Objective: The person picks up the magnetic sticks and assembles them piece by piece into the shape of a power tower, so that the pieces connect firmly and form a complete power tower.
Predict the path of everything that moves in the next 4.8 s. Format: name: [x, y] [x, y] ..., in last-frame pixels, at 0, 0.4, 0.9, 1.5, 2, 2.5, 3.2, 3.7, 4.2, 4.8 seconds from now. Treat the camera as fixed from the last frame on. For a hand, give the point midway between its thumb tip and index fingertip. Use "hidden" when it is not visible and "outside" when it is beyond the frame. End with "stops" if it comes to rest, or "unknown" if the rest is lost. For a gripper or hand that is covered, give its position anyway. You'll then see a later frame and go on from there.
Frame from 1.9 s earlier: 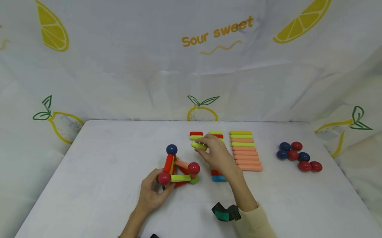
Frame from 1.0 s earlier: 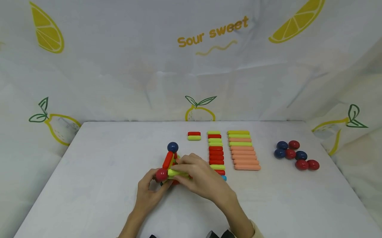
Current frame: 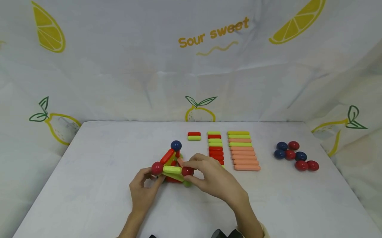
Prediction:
magnetic stick and ball tower: [174, 166] [173, 169] [177, 176] [178, 173] [178, 173] [178, 173] [173, 171] [173, 171] [178, 173] [178, 173]
short lime green magnetic stick: [194, 138] [194, 138] [194, 138] [192, 139] [192, 145] [189, 148] [174, 175] [174, 177] [178, 176] [178, 176]
short red magnetic stick: [194, 134] [194, 134] [194, 134] [194, 134] [194, 134] [194, 134] [194, 134] [194, 134] [194, 134] [190, 141]
left hand: [165, 172] [166, 172] [178, 177] [182, 181] stops
right hand: [187, 174] [179, 185] [182, 155] [195, 142] [195, 147] [190, 151] [176, 180] [176, 181] [196, 142] [192, 143]

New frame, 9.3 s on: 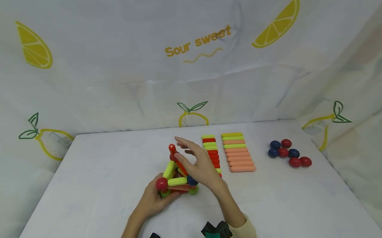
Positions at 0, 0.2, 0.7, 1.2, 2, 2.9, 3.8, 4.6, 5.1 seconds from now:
short lime green magnetic stick: [177, 181] [177, 181] [178, 181] [178, 178] [178, 178] [176, 176] [177, 175] [179, 174] [182, 175]
short blue magnetic stick: [218, 181] [218, 181] [214, 184] [211, 160] [191, 169] [190, 165] [190, 162] [191, 162] [192, 159]
short red magnetic stick: [214, 176] [214, 176] [214, 176] [214, 176] [214, 176] [214, 176] [212, 179] [224, 151] [175, 174]
right hand: [180, 148] [197, 151] [216, 190] [210, 163] [193, 171] [208, 169] [213, 183] [225, 152] [177, 175]

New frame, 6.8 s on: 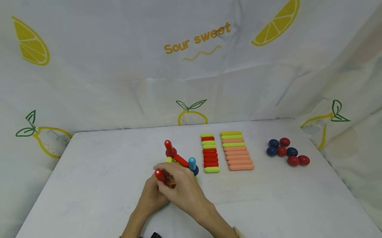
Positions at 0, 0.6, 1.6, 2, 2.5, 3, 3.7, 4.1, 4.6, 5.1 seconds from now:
magnetic stick and ball tower: [178, 165] [177, 171] [177, 172] [179, 174] stops
short lime green magnetic stick: [169, 160] [168, 165] [168, 166] [170, 168] stops
short red magnetic stick: [168, 146] [169, 145] [170, 146] [174, 149] stops
short blue magnetic stick: [192, 163] [192, 164] [193, 165] [195, 170] stops
red magnetic ball: [293, 161] [293, 161] [289, 164] [257, 148] [191, 140] [172, 142] stops
left hand: [178, 182] [181, 181] [182, 182] [183, 187] stops
right hand: [160, 177] [235, 142] [289, 164] [258, 150] [192, 142] [171, 146] [179, 142] [245, 131] [305, 152] [306, 163]

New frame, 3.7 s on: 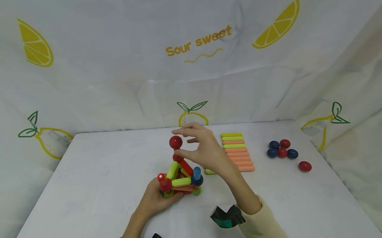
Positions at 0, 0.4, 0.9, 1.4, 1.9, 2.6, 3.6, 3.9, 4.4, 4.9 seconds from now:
red magnetic ball: [305, 167] [305, 167] [305, 167] [305, 165] [296, 150] [259, 140] [200, 165] stops
right hand: [181, 143] [246, 132] [306, 154] [306, 164] [295, 148] [256, 141] [198, 169] [199, 171] [236, 151] [282, 145]

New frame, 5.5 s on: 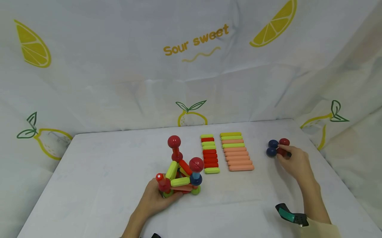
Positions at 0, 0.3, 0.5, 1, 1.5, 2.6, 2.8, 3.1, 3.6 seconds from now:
red magnetic ball: [282, 151] [282, 156] [284, 163] [278, 159] [260, 143] [156, 172] [156, 173] [156, 171] [155, 170]
right hand: [284, 152] [284, 156] [286, 162] [280, 159] [260, 145] [153, 175] [154, 177] [158, 175] [227, 155]

